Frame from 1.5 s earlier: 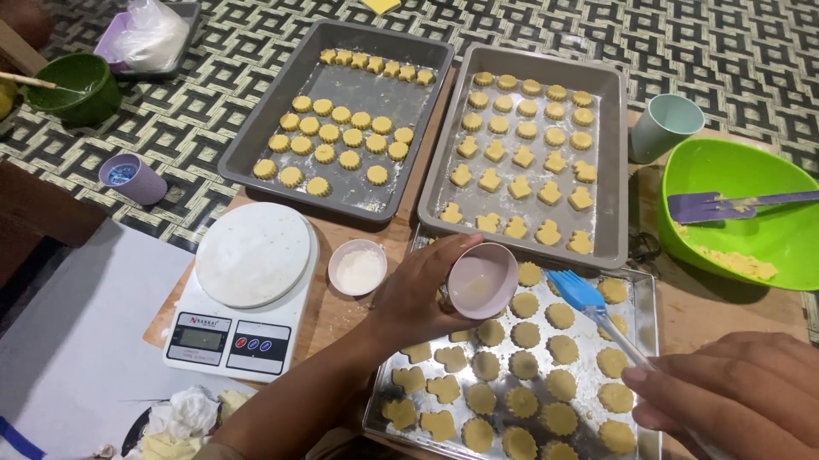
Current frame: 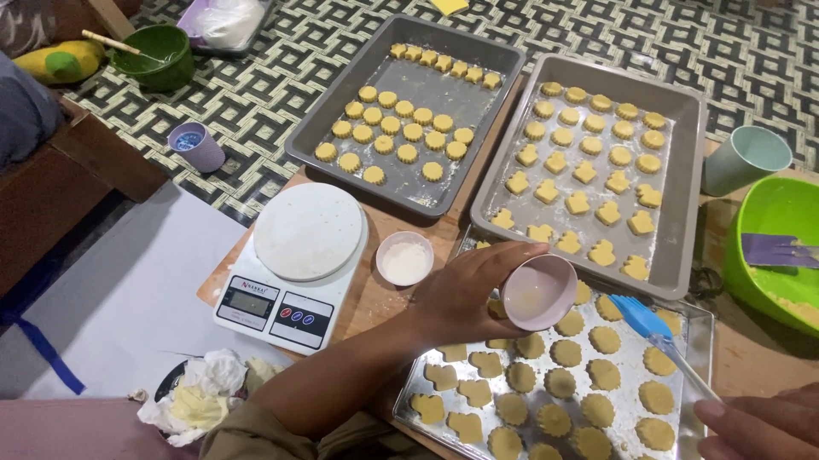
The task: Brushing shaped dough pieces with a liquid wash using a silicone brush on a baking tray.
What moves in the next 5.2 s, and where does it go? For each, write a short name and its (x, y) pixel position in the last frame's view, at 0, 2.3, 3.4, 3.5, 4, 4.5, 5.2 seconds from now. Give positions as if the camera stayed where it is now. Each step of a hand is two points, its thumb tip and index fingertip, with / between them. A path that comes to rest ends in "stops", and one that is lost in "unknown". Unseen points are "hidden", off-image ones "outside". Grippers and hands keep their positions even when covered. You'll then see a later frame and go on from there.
small pink bowl of liquid wash: (539, 293) (392, 353) (411, 321) (413, 325) (412, 321) (551, 237) (571, 119)
blue silicone brush with clear handle: (673, 353) outside outside outside outside outside hidden
left hand: (529, 336)/(542, 248) (366, 399)/(374, 354) (442, 349)/(404, 286) (443, 354)/(403, 286) (434, 339)/(397, 275) (578, 300)/(550, 186) (607, 182)/(564, 74)
right hand: outside/(701, 401) outside outside/(815, 425) outside (751, 304)/(740, 307) outside (738, 238)/(724, 225)

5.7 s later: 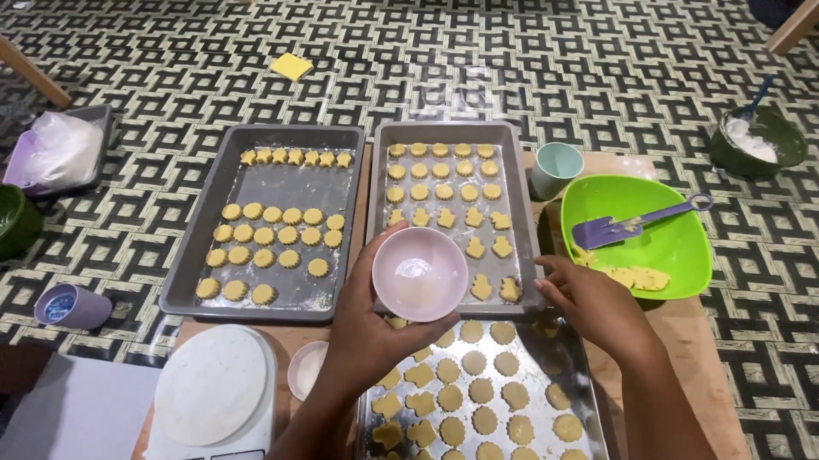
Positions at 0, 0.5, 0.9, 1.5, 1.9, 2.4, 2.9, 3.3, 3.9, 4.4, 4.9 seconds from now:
small pink bowl of liquid wash: (420, 273) (484, 311) (491, 315) stops
left hand: (453, 324)/(399, 230) (498, 362)/(479, 268) (503, 365)/(489, 273) stops
right hand: (540, 283)/(535, 260) (542, 296)/(524, 261) (539, 316)/(512, 272) (541, 322)/(515, 276) (541, 323)/(517, 276) (543, 323)/(518, 277) (543, 324)/(519, 277) (541, 326)/(519, 278) stops

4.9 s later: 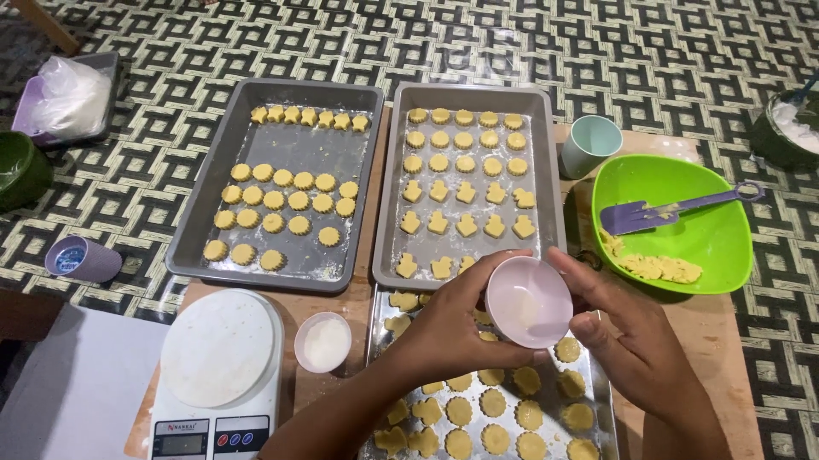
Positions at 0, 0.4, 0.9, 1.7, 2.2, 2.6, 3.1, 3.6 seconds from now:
small pink bowl of liquid wash: (529, 302) (509, 275) (454, 250) (460, 273) (456, 276) (466, 272) (449, 296) (469, 339)
blue silicone brush with clear handle: hidden (707, 398) (707, 398) (655, 369) (693, 351) (619, 316) (707, 365) (641, 420)
left hand: (541, 359)/(526, 254) (531, 324)/(509, 234) (400, 241)/(455, 218) (413, 246)/(468, 242) (405, 242)/(475, 247) (414, 248)/(488, 248) (386, 276)/(480, 263) (401, 304)/(504, 309)
right hand: (576, 315)/(555, 255) (581, 296)/(558, 239) outside/(803, 299) (650, 374)/(648, 382) (756, 383)/(728, 365) (706, 386)/(677, 347) outside/(809, 419) outside/(738, 454)

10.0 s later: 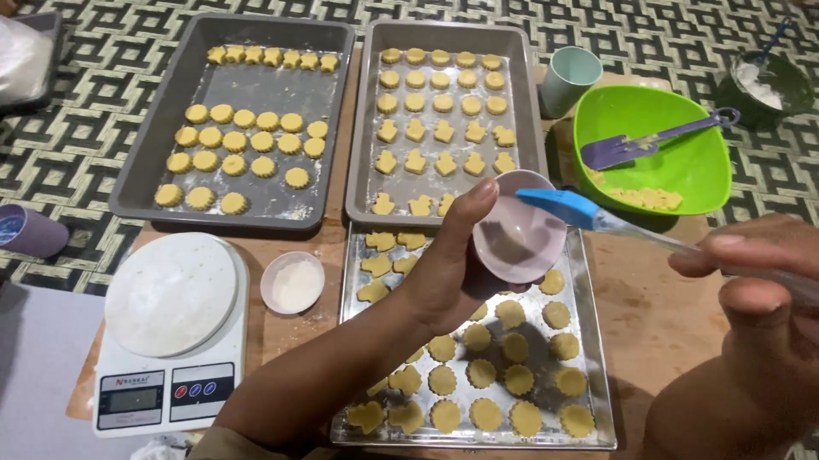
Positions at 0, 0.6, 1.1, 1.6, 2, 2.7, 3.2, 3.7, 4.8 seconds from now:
small pink bowl of liquid wash: (518, 227) (529, 236) (528, 236) (502, 214) (295, 121) (310, 243) (326, 258) (339, 263) (346, 268)
blue silicone brush with clear handle: (630, 230) (613, 245) (603, 252) (644, 220) (521, 228) (572, 261) (534, 270) (522, 276) (504, 278)
left hand: (492, 190)/(537, 194) (507, 195)/(546, 200) (505, 198)/(541, 202) (469, 173)/(516, 169) (201, 124)/(334, 89) (277, 247)/(309, 213) (289, 259)/(320, 245) (306, 256)/(326, 245) (302, 257)/(350, 243)
right hand: (750, 287)/(721, 243) (686, 278)/(660, 249) (674, 292)/(651, 260) (786, 273)/(749, 238) (542, 213)/(536, 215) (624, 271)/(608, 264) (564, 297)/(556, 289) (553, 303)/(541, 293) (529, 305)/(517, 294)

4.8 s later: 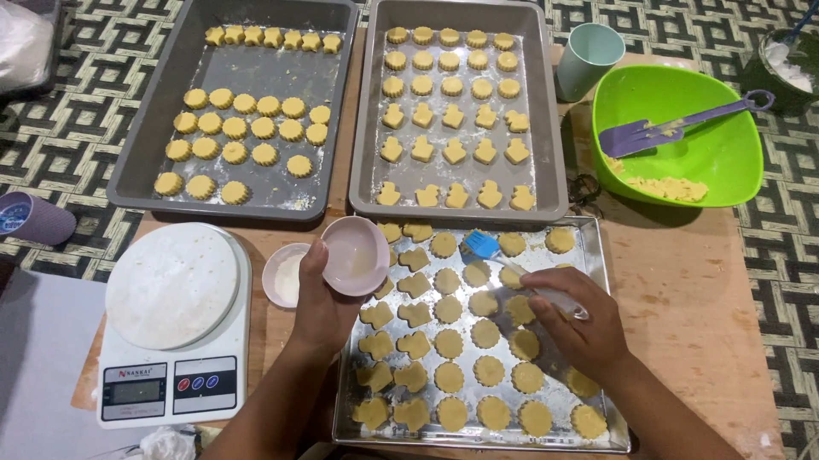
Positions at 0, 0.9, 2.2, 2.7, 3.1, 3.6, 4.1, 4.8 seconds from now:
blue silicone brush with clear handle: (514, 267) (528, 265) (525, 264) (526, 266) (534, 261) (523, 274) (524, 264) (507, 259)
left hand: (309, 245)/(356, 231) (331, 239)/(363, 228) (335, 241)/(366, 229) (334, 243)/(369, 228) (332, 244)/(370, 228) (324, 246)/(352, 232) stops
right hand: (540, 295)/(528, 283) (557, 289)/(549, 278) (552, 292)/(543, 276) (551, 288)/(545, 278) (558, 294)/(554, 276) (549, 300)/(543, 288) (549, 292)/(543, 277) (530, 289)/(522, 274)

